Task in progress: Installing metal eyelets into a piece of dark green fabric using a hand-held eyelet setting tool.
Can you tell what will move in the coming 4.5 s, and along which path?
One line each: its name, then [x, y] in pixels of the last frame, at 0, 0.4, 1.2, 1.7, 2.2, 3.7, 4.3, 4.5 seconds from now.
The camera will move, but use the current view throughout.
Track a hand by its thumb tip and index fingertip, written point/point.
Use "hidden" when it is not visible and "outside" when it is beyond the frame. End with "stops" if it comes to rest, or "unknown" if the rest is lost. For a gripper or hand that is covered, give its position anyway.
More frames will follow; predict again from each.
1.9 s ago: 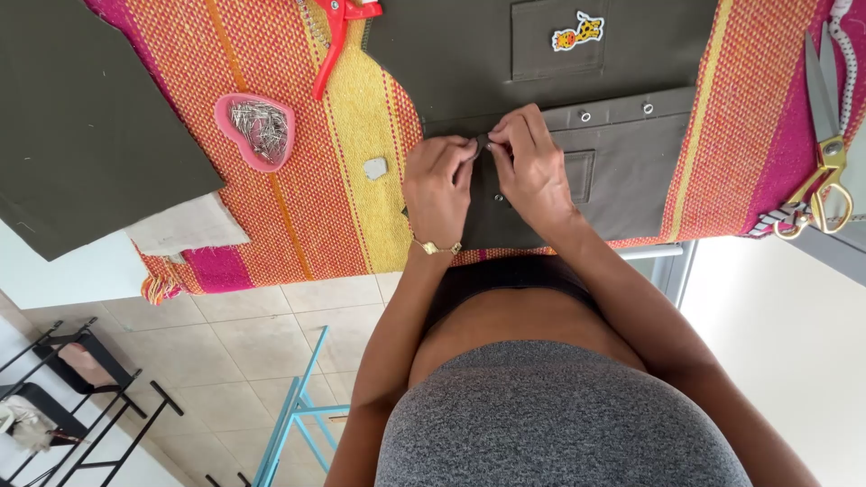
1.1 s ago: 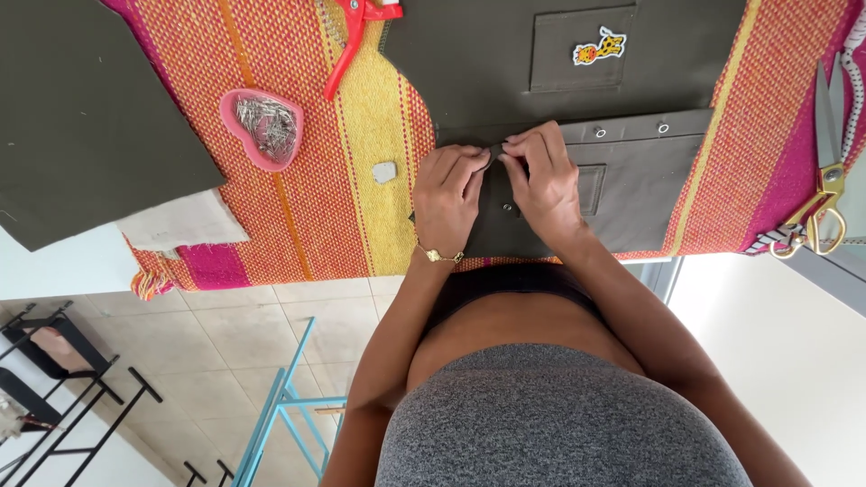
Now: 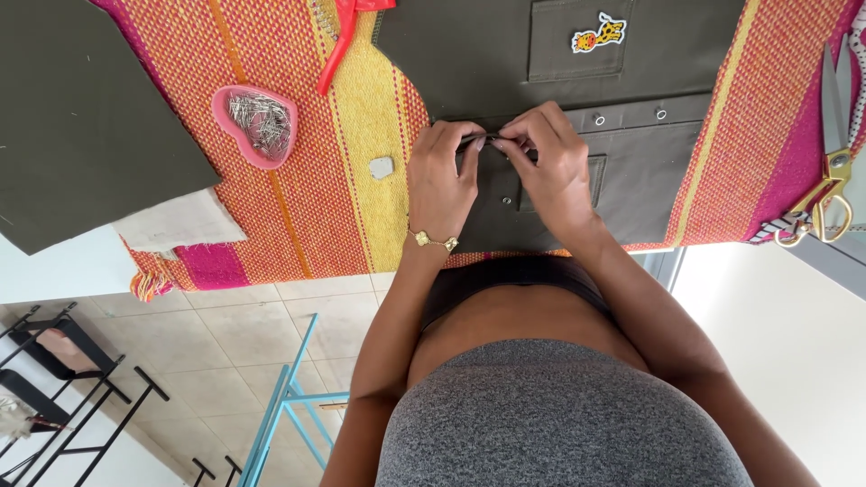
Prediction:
dark green fabric panel with plain pocket: [593, 183] [593, 184] [601, 183] [597, 187] [595, 189] [595, 184] [559, 193] [556, 191]
silver snap socket: [506, 200] [506, 200] [506, 200] [506, 200] [506, 200] [505, 202] [490, 86] [490, 86]
right hand: [497, 136]/[507, 134] [499, 133]/[510, 131] [501, 134]/[507, 128] [501, 135]/[511, 134] [501, 130]/[510, 131] [511, 203]/[516, 202] [504, 121]/[507, 113] [495, 141]/[501, 126]

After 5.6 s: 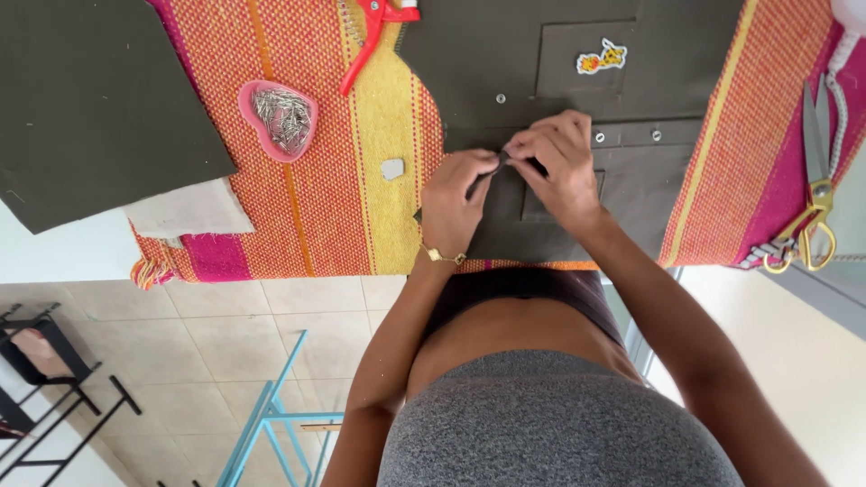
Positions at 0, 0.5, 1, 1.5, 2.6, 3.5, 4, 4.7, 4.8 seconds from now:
dark green fabric panel with plain pocket: [544, 214] [520, 193] [520, 191] [520, 195] [519, 196] [518, 196] [531, 199] [559, 197] [564, 195]
left hand: [492, 170]/[501, 163] [476, 159]/[487, 153] [489, 171]/[495, 160] [486, 167]/[496, 159] [485, 160]/[496, 151] [492, 160]/[499, 151] [488, 149]/[489, 139] [497, 142]/[499, 136] [497, 140]/[498, 136]
right hand: [505, 153]/[514, 154] [504, 136]/[501, 126] [505, 136]/[503, 126] [498, 140]/[495, 129] [495, 141]/[499, 136] [500, 141]/[502, 137] [498, 152]/[510, 132] [554, 141]/[566, 143] [595, 136]/[605, 140]

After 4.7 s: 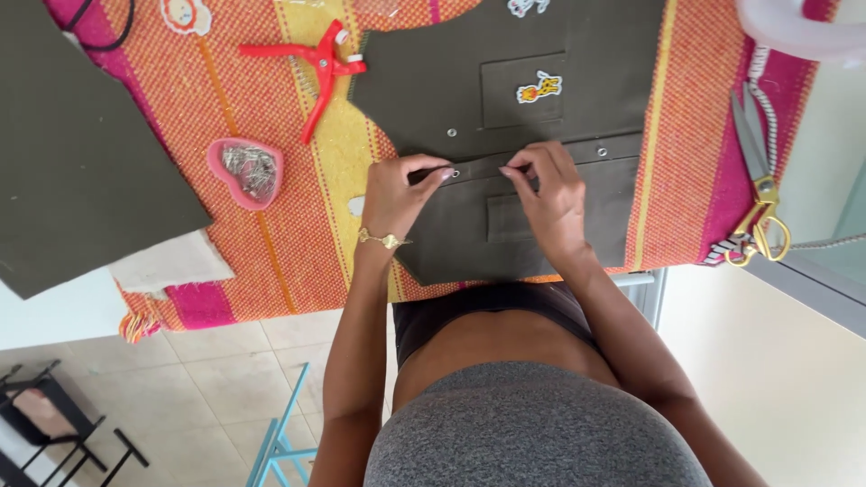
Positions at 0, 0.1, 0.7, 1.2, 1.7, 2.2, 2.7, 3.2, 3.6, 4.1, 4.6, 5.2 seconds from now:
dark green fabric panel with plain pocket: [514, 216] [519, 215] [519, 217] [512, 221] [503, 225] [497, 224] [495, 223] [492, 224] [488, 226] [472, 202] [464, 194] [458, 189]
silver pronged eyelet ring: [538, 160] [537, 160] [541, 141] [541, 126] stops
silver pronged eyelet ring: [602, 152] [602, 152] [598, 154] [596, 156] [574, 107] stops
left hand: [450, 171]/[452, 165] [449, 169]/[452, 165] [448, 173]/[453, 164] [445, 178]/[450, 166] [446, 186]/[443, 165] [443, 182]/[442, 169] [442, 180]/[445, 171] [442, 182]/[447, 175] [448, 194]/[451, 184] [444, 192]/[456, 188] [435, 185]/[453, 189] [440, 173]/[448, 174]
right hand: [503, 165]/[514, 167] [540, 157]/[549, 160] [545, 141]/[552, 141] [595, 157]/[598, 157] [470, 169]/[467, 155] [458, 179]/[462, 172] [456, 176]/[461, 171] [461, 174]/[466, 171] [457, 175]/[462, 175] [457, 175]/[461, 175] [462, 165]/[460, 179] [452, 157]/[450, 167]

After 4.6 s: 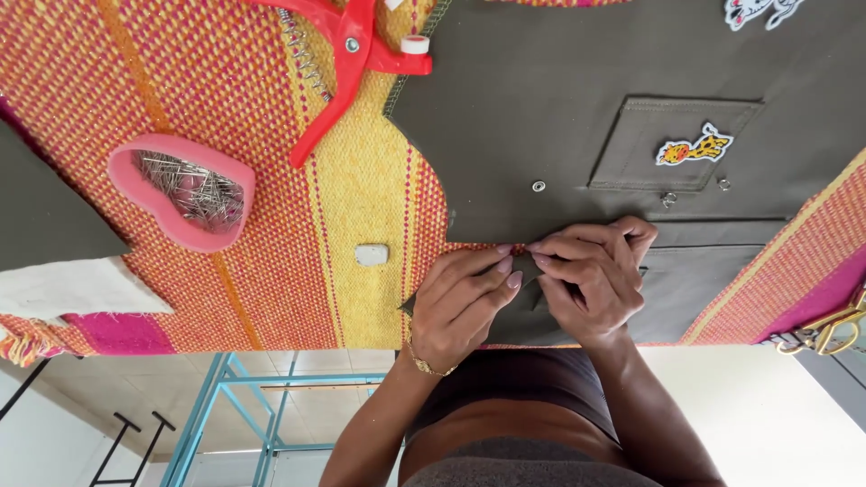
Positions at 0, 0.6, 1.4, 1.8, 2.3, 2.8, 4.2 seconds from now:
dark green fabric panel with plain pocket: [541, 300] [539, 299] [538, 300] [548, 307] [562, 345] [640, 337] [573, 312]
small silver scissors: hidden hidden hidden hidden hidden outside [587, 257]
left hand: [505, 283]/[525, 285] [514, 265]/[526, 269] [513, 261]/[527, 265] [512, 261]/[526, 263] [518, 268]/[537, 270] [520, 262]/[547, 273] [536, 263]/[533, 276]
right hand: [544, 246]/[534, 263] [537, 241]/[529, 253] [549, 245]/[534, 255] [544, 245]/[536, 252] [543, 260]/[543, 268] [547, 265]/[549, 275] [605, 280]/[577, 298]

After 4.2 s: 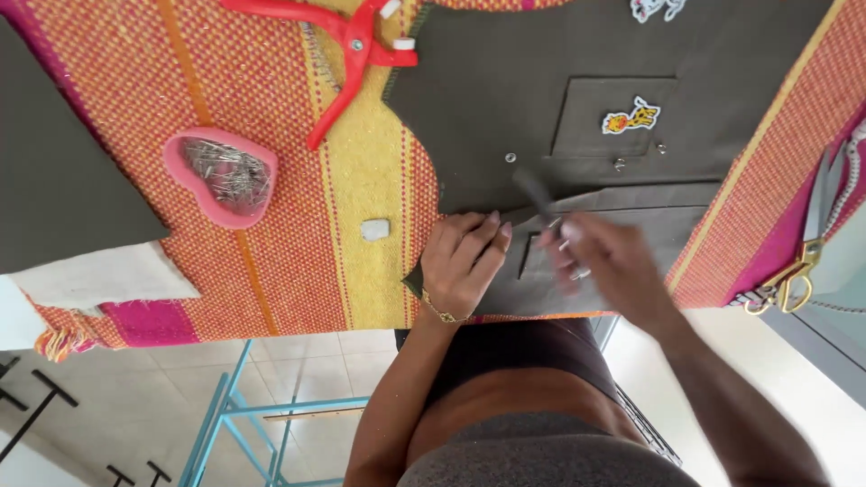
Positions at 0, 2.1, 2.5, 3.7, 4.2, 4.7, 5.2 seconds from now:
dark green fabric panel with plain pocket: [544, 260] [562, 266] [567, 271] [567, 278] stops
small silver scissors: [555, 223] [575, 284] stops
left hand: [511, 223]/[510, 234] [498, 217]/[503, 234] [502, 220]/[504, 237] [503, 225]/[502, 246] stops

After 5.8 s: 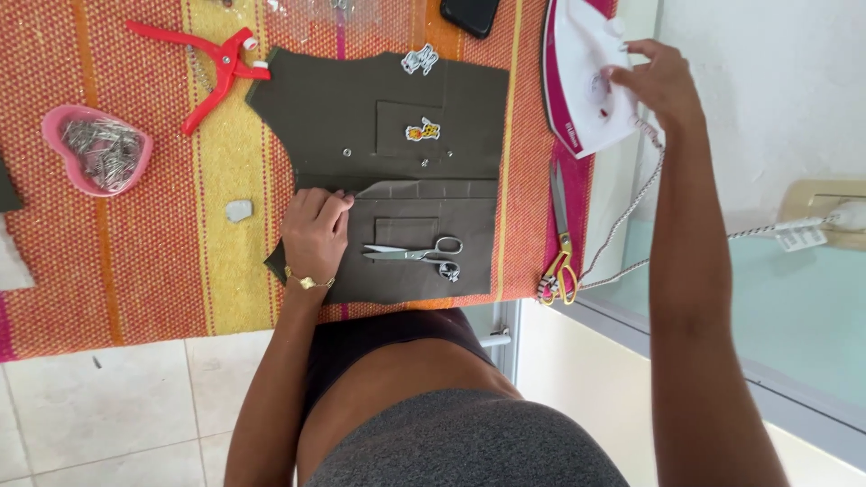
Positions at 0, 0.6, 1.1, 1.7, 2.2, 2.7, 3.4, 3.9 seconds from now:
dark green fabric panel with plain pocket: [399, 237] [399, 238] [399, 235] [400, 227] [392, 228] [389, 232] [375, 229] [368, 218]
white and magenta clothes iron: [593, 78] outside hidden hidden hidden hidden hidden hidden
left hand: [345, 191]/[342, 212] [347, 196]/[346, 213] [340, 197]/[345, 202] [343, 190]/[351, 179] [344, 188]/[350, 182] [352, 200]/[355, 195] [346, 198]/[351, 190] [342, 207]/[348, 199]
right hand: [603, 74]/[623, 49] outside [605, 21]/[594, 21] [375, 191]/[375, 163] [356, 186]/[364, 185] [359, 190]/[365, 192] [355, 187]/[364, 193] [354, 186]/[354, 180]

